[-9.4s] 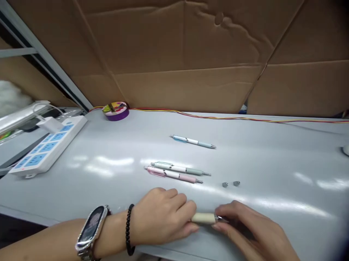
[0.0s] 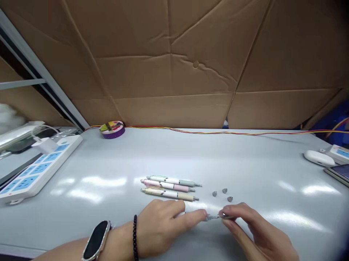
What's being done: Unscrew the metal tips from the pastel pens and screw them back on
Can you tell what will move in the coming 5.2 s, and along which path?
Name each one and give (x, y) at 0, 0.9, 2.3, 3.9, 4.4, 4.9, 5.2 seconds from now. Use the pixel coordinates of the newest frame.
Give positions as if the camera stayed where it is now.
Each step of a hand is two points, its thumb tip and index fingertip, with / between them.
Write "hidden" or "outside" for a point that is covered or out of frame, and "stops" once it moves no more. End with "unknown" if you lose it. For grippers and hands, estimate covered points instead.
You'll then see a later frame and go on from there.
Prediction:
cream and white pen: (170, 194) (170, 194) (170, 194) (173, 185) (175, 180) stops
blue and white pen: (184, 214) (183, 218) (185, 224) (171, 191) (172, 190) (173, 188) (173, 191)
pink and white pen: (168, 186) (168, 186) (168, 186) (171, 179) (171, 175) (173, 172) (173, 175)
green and white pen: (174, 181) (174, 181) (174, 181) (176, 176) (177, 171) stops
metal pen tip: hidden (223, 220) (239, 201) stops
left hand: (184, 218)/(203, 213) (186, 225)/(208, 224) (189, 227)/(212, 229) (170, 192)/(175, 167) (167, 190)/(172, 165) (167, 181)/(169, 156) (169, 190)/(173, 162)

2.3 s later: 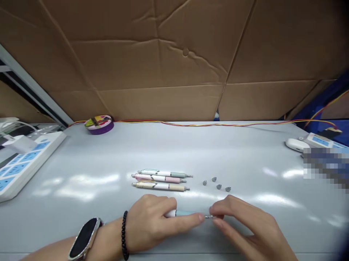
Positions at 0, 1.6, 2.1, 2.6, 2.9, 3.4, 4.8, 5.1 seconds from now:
cream and white pen: (161, 186) (163, 178) (165, 173) (166, 171) (165, 173) (162, 178) stops
blue and white pen: (174, 214) (162, 184) (163, 183) (164, 181) (164, 183) stops
pink and white pen: (159, 178) (161, 172) (162, 168) (162, 165) (163, 168) (161, 173) stops
green and white pen: (165, 173) (166, 169) (167, 166) (168, 165) (167, 167) (166, 169) (167, 169) (163, 168)
left hand: (178, 216)/(200, 216) (161, 185)/(166, 160) (158, 183)/(163, 159) (157, 175)/(160, 150) (160, 183)/(164, 156) (160, 187)/(169, 166) (162, 189)/(169, 166) (160, 188)/(172, 171)
right hand: (215, 220)/(213, 222) (231, 190)/(226, 180) unknown

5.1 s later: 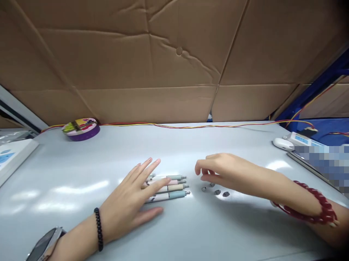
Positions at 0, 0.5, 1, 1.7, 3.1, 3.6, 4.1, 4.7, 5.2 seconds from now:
blue and white pen: (161, 197) (165, 204) (169, 211) (177, 220) (181, 235) (182, 230) (180, 227) (142, 185) (110, 207)
metal pen tip: (204, 189) (205, 189) (220, 211) (208, 219) (215, 238) (211, 232) (208, 228) (179, 195) (133, 241)
left hand: (157, 201)/(169, 181) (159, 199)/(158, 201) (166, 220)/(169, 212) (170, 227)/(172, 224) (179, 242)/(175, 239) (178, 236)/(175, 233) (175, 233)/(174, 229) (102, 157)/(106, 181) (96, 170)/(100, 159)
right hand: (203, 176)/(204, 180) (217, 186)/(215, 195) (223, 216)/(218, 211) (213, 219)/(205, 217) (212, 253)/(210, 246) (214, 238)/(212, 233) (209, 227)/(216, 241) (222, 250)/(210, 239) unknown

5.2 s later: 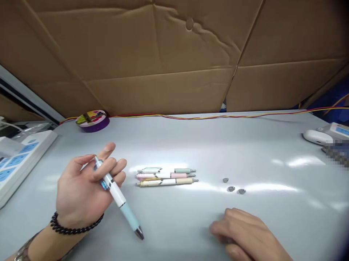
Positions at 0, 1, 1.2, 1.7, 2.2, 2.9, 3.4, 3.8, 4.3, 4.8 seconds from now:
cream and white pen: (167, 182) (167, 182) (167, 182) (172, 180) (172, 187) (183, 223) (192, 228) (193, 230) (191, 226) (190, 231)
blue and white pen: (118, 196) (201, 221) (253, 167) (229, 161) (232, 165) stops
metal pen tip: (242, 191) (242, 191) (242, 191) (242, 191) (241, 188) (236, 220) (218, 230) (219, 231) (217, 224) (220, 230)
metal pen tip: (140, 233) hidden hidden hidden hidden (257, 184) stops
left hand: (104, 161)/(107, 150) (161, 200)/(166, 205) (164, 210)/(182, 204) (163, 194)/(175, 189) (167, 196)/(173, 183) (175, 231)/(191, 208) (182, 229)/(190, 224) (183, 231)/(191, 232) (183, 228)/(190, 228) (185, 235)/(189, 234)

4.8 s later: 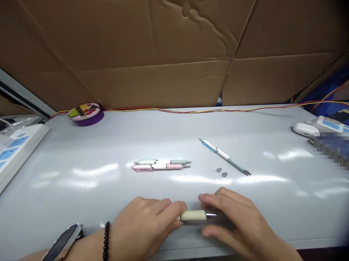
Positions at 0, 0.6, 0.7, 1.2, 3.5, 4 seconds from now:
cream and white pen: (183, 216) (185, 223) (185, 220) (185, 220) (145, 196) (227, 160)
metal pen tip: (211, 215) (211, 223) (212, 219) (210, 219) hidden hidden
left hand: (179, 220)/(183, 220) (178, 222)/(182, 219) (179, 221)/(182, 218) (178, 222)/(180, 218) (132, 186)/(146, 197) (158, 192)/(175, 186)
right hand: (207, 234)/(202, 211) (211, 230)/(211, 227) (209, 230)/(205, 219) (210, 223)/(209, 226) (208, 222)/(201, 207) (244, 184)/(235, 167)

